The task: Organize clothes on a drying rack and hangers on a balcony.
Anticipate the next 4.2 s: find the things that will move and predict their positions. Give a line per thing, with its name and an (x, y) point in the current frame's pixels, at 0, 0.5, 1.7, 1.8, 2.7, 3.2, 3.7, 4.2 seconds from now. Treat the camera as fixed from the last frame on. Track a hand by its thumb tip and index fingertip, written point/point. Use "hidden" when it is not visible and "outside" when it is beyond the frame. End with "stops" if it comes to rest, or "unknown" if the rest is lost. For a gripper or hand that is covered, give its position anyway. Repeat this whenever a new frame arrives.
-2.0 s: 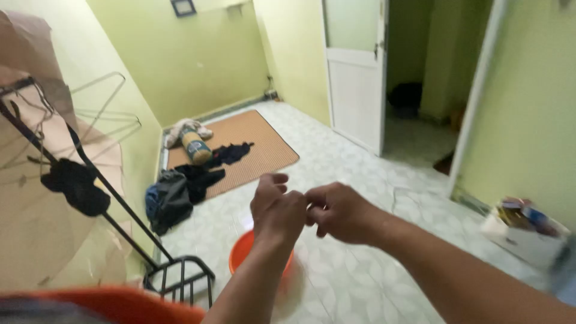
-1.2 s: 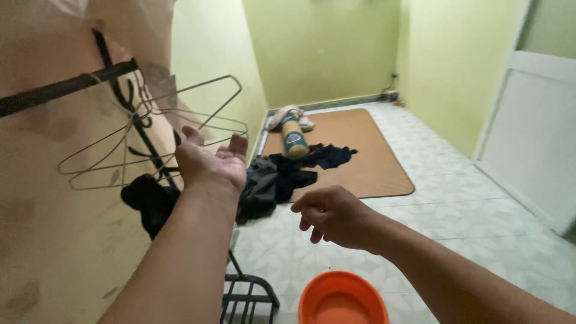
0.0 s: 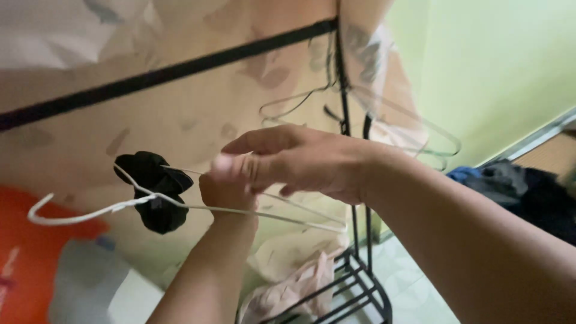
white wire hanger with dark socks: (193, 200) (193, 318) outside outside hidden outside hidden hidden
left hand: (229, 162)/(236, 158) (229, 323)/(223, 316) outside outside unknown
right hand: (228, 168)/(229, 154) (148, 307)/(167, 310) unknown

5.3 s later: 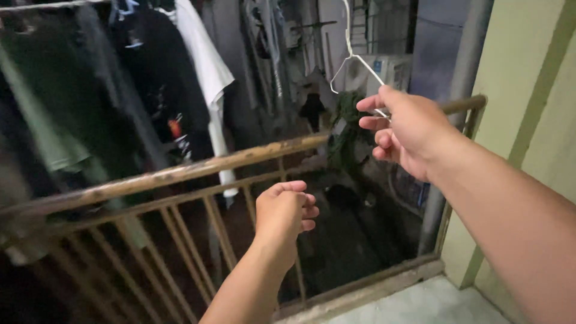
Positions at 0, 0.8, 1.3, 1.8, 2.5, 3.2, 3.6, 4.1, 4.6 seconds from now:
white wire hanger with dark socks: (353, 99) outside outside outside hidden hidden hidden hidden hidden
left hand: (304, 200)/(305, 188) (318, 86)/(319, 81) (308, 79)/(307, 74) unknown
right hand: (385, 93)/(364, 110) outside outside (332, 103)/(329, 106) (319, 155)/(312, 133) (319, 163)/(314, 131) (320, 165)/(318, 131) stops

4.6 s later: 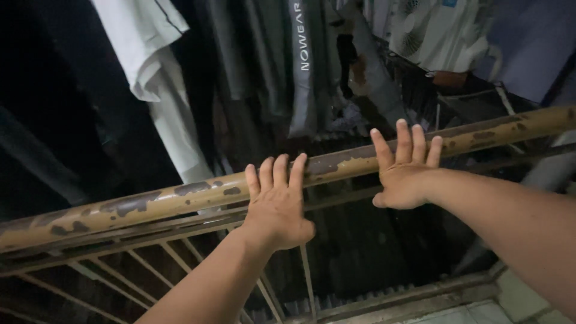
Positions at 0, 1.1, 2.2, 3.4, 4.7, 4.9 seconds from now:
gray NOWEAR garment: (301, 59) (376, 1) outside stops
dark gray T-shirt: (248, 59) (248, 59) outside (250, 37) (245, 14) outside
left hand: (304, 227)/(296, 154) (305, 129)/(294, 126) (289, 136)/(284, 125) (287, 127)/(282, 127) (264, 134)/(270, 134) (260, 91)/(267, 82)
right hand: (374, 201)/(377, 130) (375, 84)/(371, 91) (308, 58)/(305, 67) (308, 133)/(304, 124) (317, 78)/(300, 75) (278, 104)/(260, 117)

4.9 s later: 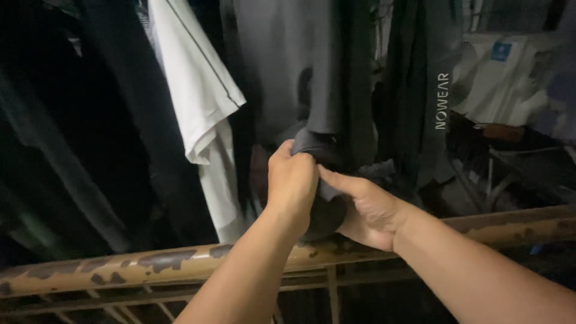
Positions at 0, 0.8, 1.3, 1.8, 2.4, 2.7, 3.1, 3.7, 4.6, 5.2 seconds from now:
dark gray T-shirt: (301, 99) (316, 121) (308, 121) (295, 119) (299, 104) (287, 104) (291, 104) (296, 99) (283, 90) (283, 90)
left hand: (306, 154)/(313, 144) (307, 199)/(319, 207) (238, 177)/(240, 178) (367, 210)/(325, 168) (306, 163)/(314, 170) (297, 174)/(335, 184) (281, 167)/(313, 174) (286, 166)/(317, 179) (284, 208)/(288, 207) (167, 215)/(165, 207)
right hand: (324, 171)/(304, 179) (411, 141)/(357, 153) (412, 166)/(369, 165) (347, 150)/(325, 170) (323, 161)/(283, 205) (315, 158)/(277, 205) (297, 160)/(268, 179) (295, 156)/(270, 185) (296, 201)/(290, 201) (189, 175)/(176, 177)

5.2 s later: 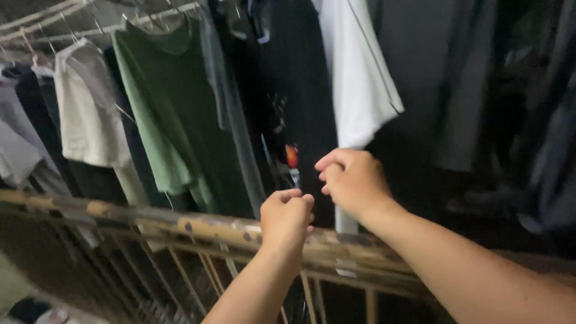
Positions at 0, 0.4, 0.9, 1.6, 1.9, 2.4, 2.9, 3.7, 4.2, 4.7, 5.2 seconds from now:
light gray jersey with red shoulders: (18, 153) (18, 153) (18, 153) (18, 153) (18, 153) (18, 153) (17, 137) (14, 126) (18, 115) stops
navy shorts with white stripes: hidden hidden hidden hidden outside outside outside (15, 129) (22, 114) stops
dark gray pants on wire hanger: hidden hidden (61, 129) (61, 129) (61, 129) (61, 129) (61, 129) (61, 129) (61, 129) (95, 126) (109, 127)
left hand: (309, 199)/(305, 192) (241, 107)/(209, 102) (179, 160)/(183, 157) outside/(8, 187) outside outside outside outside outside (22, 81)/(39, 84) (28, 84)/(43, 84)
right hand: (332, 168)/(319, 169) (287, 55)/(290, 53) (174, 167)/(182, 180) (28, 169)/(30, 168) outside outside (5, 93)/(15, 95) outside outside (60, 71)/(64, 64) (39, 73)/(54, 79)

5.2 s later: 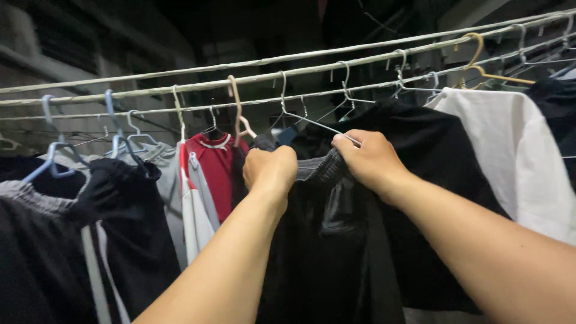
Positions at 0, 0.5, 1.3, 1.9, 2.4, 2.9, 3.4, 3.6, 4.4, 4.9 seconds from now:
black shorts on pink hanger: (265, 225) (271, 231) (290, 201) stops
dark gray pants on wire hanger: (337, 229) (333, 234) (328, 167) stops
black T-shirt: (432, 180) (432, 180) (432, 180) (440, 224) (442, 214) (442, 213) (418, 185) (415, 178) (448, 197) (483, 234)
white T-shirt with horse print: (513, 153) (513, 153) (513, 153) (516, 173) (516, 175) (500, 177) (486, 181) (489, 182) outside outside
left hand: (280, 159)/(270, 163) (274, 154)/(266, 163) (409, 110)/(394, 76) (428, 114)/(378, 126) (433, 104)/(421, 110) (441, 127)/(400, 116) (455, 181)/(407, 157) (463, 209)/(412, 173) (452, 304)/(409, 256) (443, 306)/(403, 265)
right hand: (337, 137)/(337, 148) (339, 124)/(337, 137) (483, 92)/(496, 83) (484, 82)/(500, 88) (497, 76)/(514, 83) (498, 140)/(524, 133) (502, 217)/(517, 204) (499, 224)/(506, 209) (491, 319)/(487, 303) outside/(490, 316)

